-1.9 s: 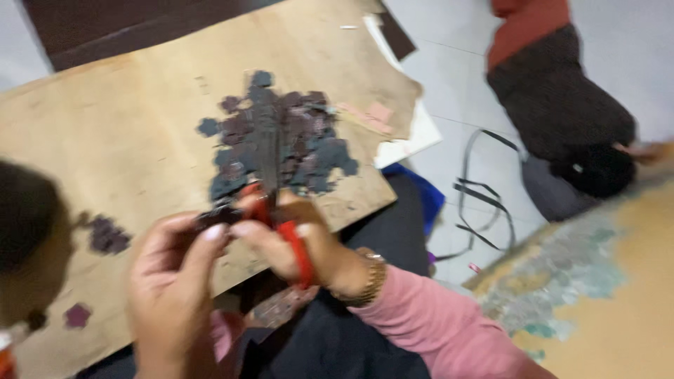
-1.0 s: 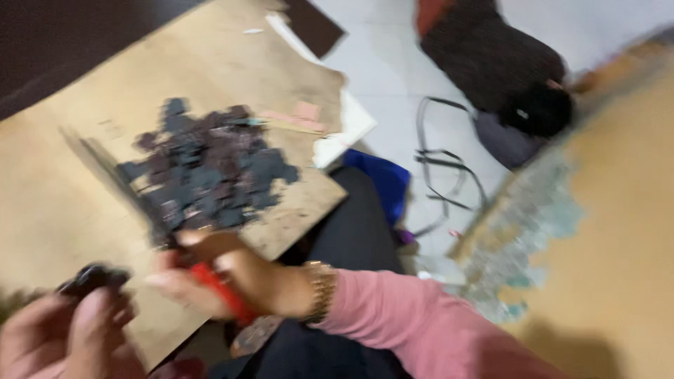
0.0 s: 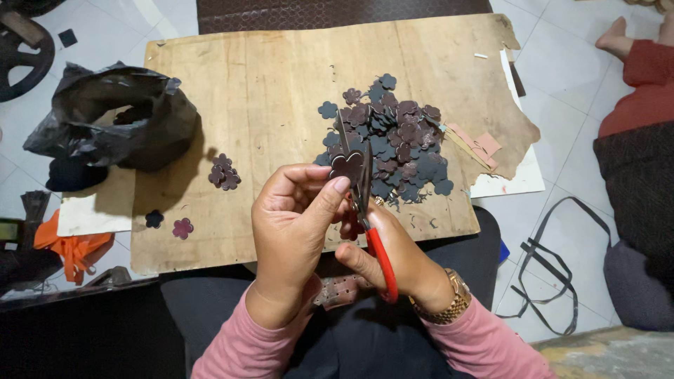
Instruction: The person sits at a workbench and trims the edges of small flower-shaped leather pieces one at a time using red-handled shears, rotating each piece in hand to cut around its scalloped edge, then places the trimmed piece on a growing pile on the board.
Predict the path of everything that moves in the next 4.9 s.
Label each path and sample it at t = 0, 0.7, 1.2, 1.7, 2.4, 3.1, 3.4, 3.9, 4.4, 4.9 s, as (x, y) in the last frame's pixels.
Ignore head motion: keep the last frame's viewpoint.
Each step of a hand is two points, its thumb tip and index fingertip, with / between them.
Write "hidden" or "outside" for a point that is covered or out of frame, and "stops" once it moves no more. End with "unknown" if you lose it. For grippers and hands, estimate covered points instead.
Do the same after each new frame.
dark brown leather flower piece: (348, 167) (349, 174) (331, 178) (354, 191) (359, 195) (351, 188) (347, 190) (345, 188) (341, 186) (335, 185)
left hand: (340, 184)/(329, 174) (343, 188)/(329, 175) (333, 187)/(318, 175) (352, 195)/(343, 190) (355, 197)/(351, 200) (341, 185)/(344, 182) (340, 186)/(343, 186) (340, 187)/(343, 185) (338, 185)/(338, 177) (337, 187)/(323, 167)
right hand: (338, 256)/(332, 207) (356, 242)/(334, 209) (357, 249)/(333, 215) (376, 252)/(332, 221) (369, 252)/(336, 218) (369, 250)/(334, 228) (360, 252)/(335, 220) (358, 247)/(345, 231) (359, 243)/(352, 233) (361, 249)/(345, 230)

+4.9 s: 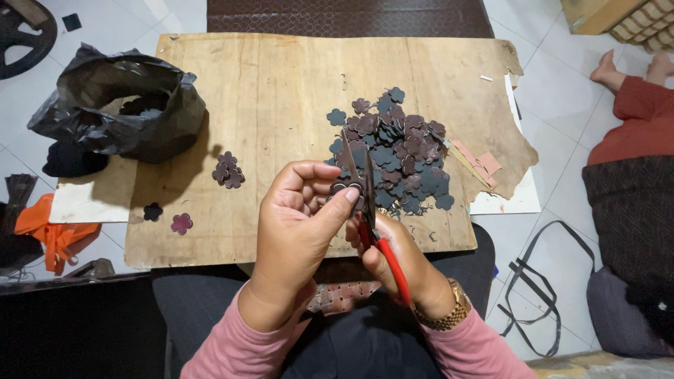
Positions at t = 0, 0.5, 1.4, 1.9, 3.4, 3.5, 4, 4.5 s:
red-handled shears: (371, 221) (372, 222) (368, 222) (370, 225) (388, 210) (393, 210) (367, 224) (368, 223)
dark brown leather flower piece: (348, 192) (344, 193) (335, 189) (338, 193) (345, 184) (349, 185) (354, 181) (358, 183)
left hand: (350, 194)/(337, 172) (352, 194)/(338, 165) (344, 194)/(324, 153) (346, 197)/(327, 155) (343, 192)/(346, 177) (345, 193)/(347, 174) (345, 189)/(344, 165) (351, 194)/(328, 162)
right hand: (371, 256)/(351, 236) (373, 252)/(362, 245) (369, 254)/(363, 249) (374, 259)/(360, 248) (382, 238)/(359, 227) (381, 238)/(360, 224) (364, 266)/(340, 219) (367, 263)/(340, 229)

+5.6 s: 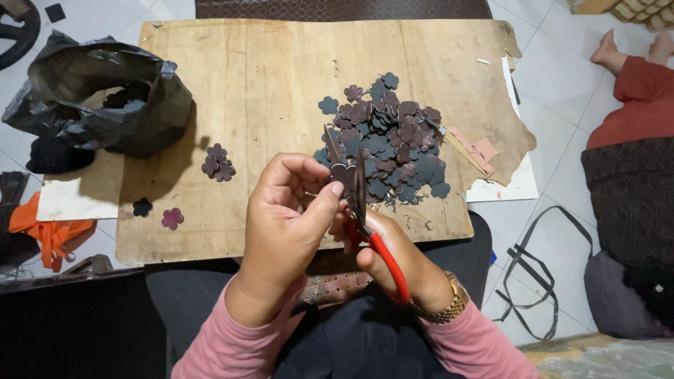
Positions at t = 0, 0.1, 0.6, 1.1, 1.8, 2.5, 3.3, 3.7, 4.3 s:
left hand: (339, 186)/(325, 169) (341, 189)/(333, 177) (336, 189)/(320, 150) (328, 192)/(308, 149) (330, 191)/(308, 153) (337, 192)/(315, 158) (340, 183)/(320, 160) (343, 183)/(322, 161) (335, 182)/(316, 157)
right hand: (365, 258)/(333, 223) (363, 256)/(334, 227) (363, 255)/(335, 234) (361, 262)/(335, 239) (365, 261)/(339, 241) (363, 256)/(340, 242) (360, 257)/(337, 227) (362, 248)/(345, 230) (359, 251)/(348, 238)

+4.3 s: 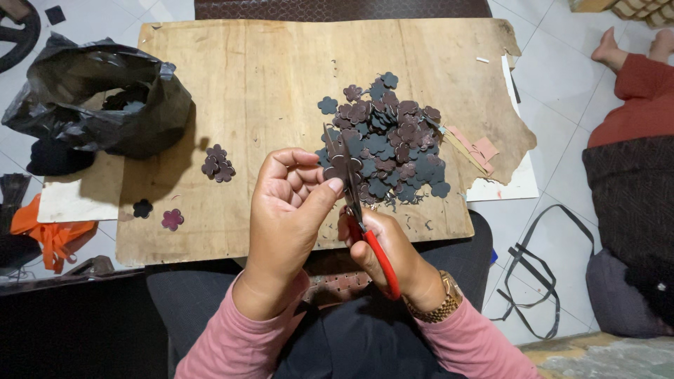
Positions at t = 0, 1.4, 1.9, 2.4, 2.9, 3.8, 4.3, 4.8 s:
dark brown leather flower piece: (342, 172) (354, 186) (355, 186) (350, 182) (336, 184) (338, 185) (341, 188) (345, 189)
left hand: (334, 182)/(315, 157) (349, 191)/(343, 192) (352, 194)/(342, 195) (346, 190)/(341, 183) (338, 184)/(333, 179) (345, 186)/(338, 180) (347, 188)/(344, 183) (352, 191)/(348, 185)
right hand: (358, 251)/(348, 238) (383, 253)/(340, 233) (377, 249)/(345, 236) (376, 246)/(344, 232) (374, 241)/(341, 227) (355, 241)/(339, 227) (345, 238)/(334, 222) (340, 235)/(329, 215)

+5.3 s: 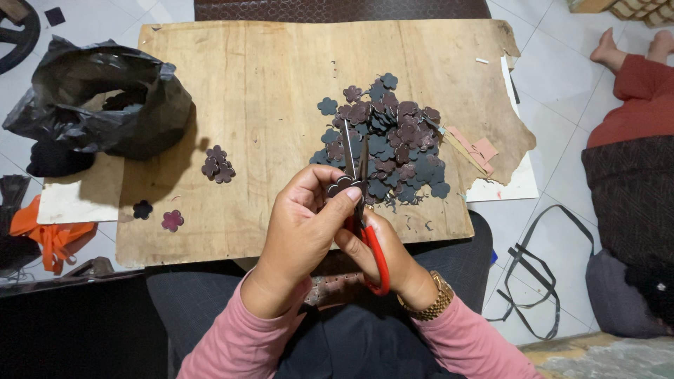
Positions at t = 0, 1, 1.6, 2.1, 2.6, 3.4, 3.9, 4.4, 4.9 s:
right hand: (338, 234)/(329, 216) (329, 235)/(324, 216) (332, 231)/(325, 220) (333, 226)/(327, 211) (335, 224)/(329, 215) (333, 229)/(328, 224) (333, 229)/(329, 226) (334, 228)/(329, 228) (337, 221)/(332, 232)

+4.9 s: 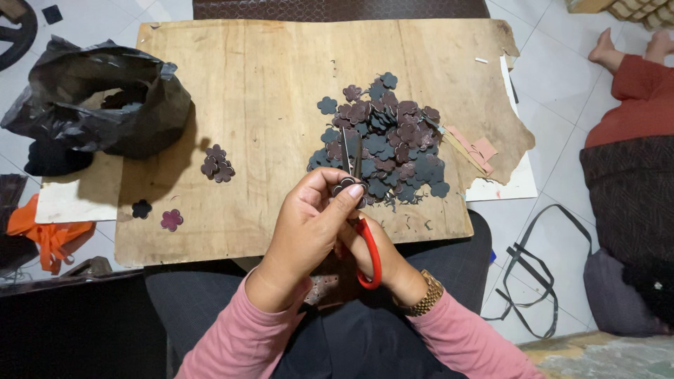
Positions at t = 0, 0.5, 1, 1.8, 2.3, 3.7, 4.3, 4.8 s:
red-handled shears: (355, 211) (363, 207) (365, 218) (365, 232) (363, 237) (356, 238) (357, 236) (363, 234)
dark brown leather flower piece: (350, 189) (347, 185) (338, 178) (331, 185) (338, 186) (341, 203) (342, 202) (351, 193)
left hand: (355, 190)/(357, 186) (346, 185)/(354, 179) (338, 184)/(335, 170) (331, 193)/(328, 179) (332, 195)/(324, 181) (330, 210)/(304, 165) (331, 210)/(305, 170) (341, 204)/(313, 175)
right hand: (337, 220)/(332, 232) (349, 223)/(337, 220) (355, 258)/(332, 228) (351, 275)/(334, 224) (352, 277)/(334, 217) (354, 282)/(333, 247) (366, 275)/(344, 256) (367, 281)/(326, 228)

